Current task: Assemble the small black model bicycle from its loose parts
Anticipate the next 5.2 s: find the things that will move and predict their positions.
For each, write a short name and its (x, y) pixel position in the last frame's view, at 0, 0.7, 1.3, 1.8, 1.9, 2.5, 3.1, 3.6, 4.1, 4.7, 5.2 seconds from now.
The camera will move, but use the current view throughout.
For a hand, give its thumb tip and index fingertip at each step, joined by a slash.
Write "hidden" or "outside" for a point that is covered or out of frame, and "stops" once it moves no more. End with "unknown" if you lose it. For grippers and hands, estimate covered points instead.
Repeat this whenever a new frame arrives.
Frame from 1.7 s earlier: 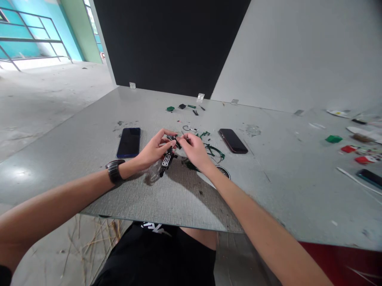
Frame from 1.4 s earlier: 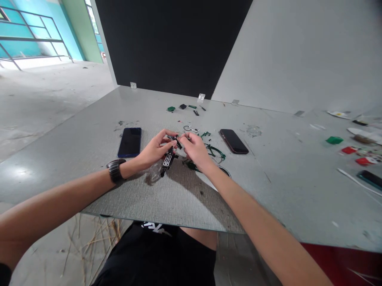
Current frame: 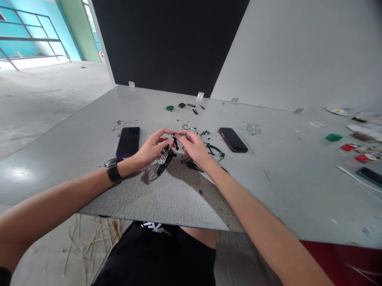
right hand: (176, 134)/(175, 136) (182, 137)/(183, 145) (178, 142)/(179, 148) (177, 143)/(181, 148) (178, 144)/(180, 147) (183, 137)/(186, 143) (178, 135)/(184, 141) (180, 134)/(186, 140) (185, 137)/(185, 143) (183, 146)/(183, 149) (182, 145)/(183, 144)

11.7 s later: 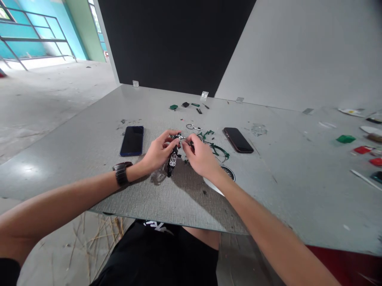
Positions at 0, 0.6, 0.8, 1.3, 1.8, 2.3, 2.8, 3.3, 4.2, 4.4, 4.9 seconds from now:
black model bicycle: (174, 154) (172, 152) (173, 152) (172, 152) (171, 153) (172, 152) (172, 152) (171, 150) (167, 147) (169, 145) (170, 143)
small screwdriver: (188, 143) (186, 141) (185, 141) (185, 141) (183, 140) (185, 141) (184, 139) (183, 139) (208, 133) (212, 133) (212, 133)
left hand: (179, 140)/(181, 133) (177, 138)/(179, 132) (177, 138)/(179, 132) (177, 138)/(179, 132) (176, 138)/(179, 132) (176, 138)/(178, 132) (176, 139)/(178, 132) (176, 135)/(178, 128) (168, 129)/(174, 129) (167, 125)/(174, 127) (164, 126)/(175, 126)
right hand: (184, 143)/(186, 146) (185, 143)/(183, 146) (185, 145)/(184, 148) (184, 146)/(184, 148) (184, 147)/(184, 146) (181, 142)/(184, 148) (179, 139)/(185, 146) (181, 137)/(185, 146) (189, 136)/(205, 140) (191, 134)/(206, 140) (193, 135)/(206, 140)

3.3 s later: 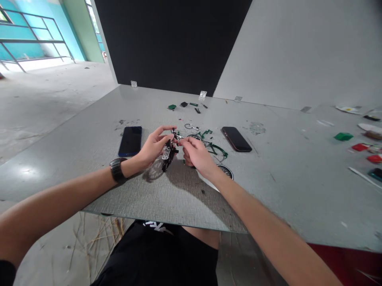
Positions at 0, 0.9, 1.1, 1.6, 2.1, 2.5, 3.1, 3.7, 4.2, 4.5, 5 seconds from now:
black model bicycle: (169, 150) (165, 147) (167, 144) (168, 143) (175, 145) (174, 145) (174, 145) (174, 146) (174, 145) (174, 145) (168, 139)
small screwdriver: (181, 138) (206, 133) (210, 132) (210, 132) (216, 131) (212, 132) (213, 132) (212, 132) (212, 131) (211, 129) (220, 131)
left hand: (174, 134)/(176, 128) (166, 128)/(172, 129) (165, 125)/(172, 126) (162, 125)/(173, 126) (170, 135)/(175, 130) (172, 135)/(176, 131) (173, 135)/(173, 136) (171, 135)/(170, 132) (171, 135)/(171, 131) (171, 133)/(170, 130) (165, 127)/(165, 123)
right hand: (179, 137)/(183, 146) (187, 136)/(203, 140) (189, 134)/(204, 139) (191, 134)/(204, 139) (194, 132)/(208, 136) (192, 133)/(207, 138) (191, 135)/(208, 138) (190, 135)/(207, 139) (191, 134)/(208, 138) (194, 130)/(208, 136) (221, 129)/(217, 135)

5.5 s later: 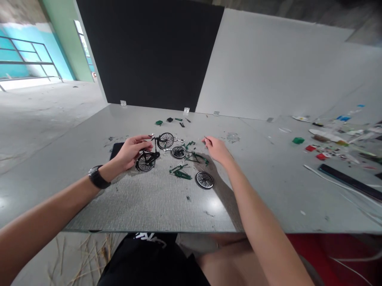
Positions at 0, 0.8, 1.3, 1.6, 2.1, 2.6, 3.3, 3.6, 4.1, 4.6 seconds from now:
black model bicycle: (155, 152) (152, 151) (151, 151) (153, 153) (158, 162) (171, 160) (152, 148) (152, 148) (150, 149) (147, 150)
left hand: (153, 142)/(153, 139) (151, 141)/(151, 136) (149, 140)/(151, 135) (152, 141)/(153, 137) (158, 149)/(161, 144) (164, 161)/(166, 157) (147, 136)/(149, 141) (148, 137)/(149, 142) (148, 138)/(149, 142) (146, 140)/(148, 145)
right hand: (206, 141)/(201, 143) (191, 157)/(189, 155) (191, 153)/(191, 153) (189, 149)/(188, 149) (176, 152)/(175, 152) (182, 143)/(184, 144) (179, 151)/(179, 150) (174, 156)/(170, 150) (172, 155)/(170, 150) (174, 153)/(171, 153)

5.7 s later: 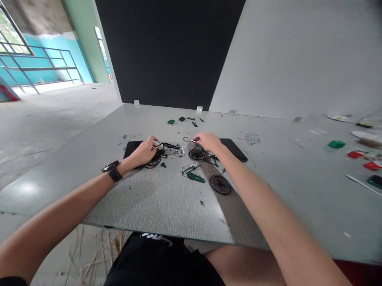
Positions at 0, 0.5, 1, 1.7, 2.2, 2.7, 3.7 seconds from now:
small silver bicycle part: hidden hidden (173, 156) (172, 160) (173, 159) (173, 162) (177, 162)
left hand: (157, 148)/(158, 142) (170, 147)/(171, 141) (175, 151)/(175, 156) (176, 154)/(175, 159) (176, 153)/(174, 157) (178, 154)/(179, 159) (180, 158)/(181, 161)
right hand: (198, 142)/(194, 140) (187, 137)/(182, 137) (189, 141)/(191, 142) (189, 140)/(192, 146) (194, 139)/(192, 140) (179, 148)/(180, 150) (175, 148)/(178, 151)

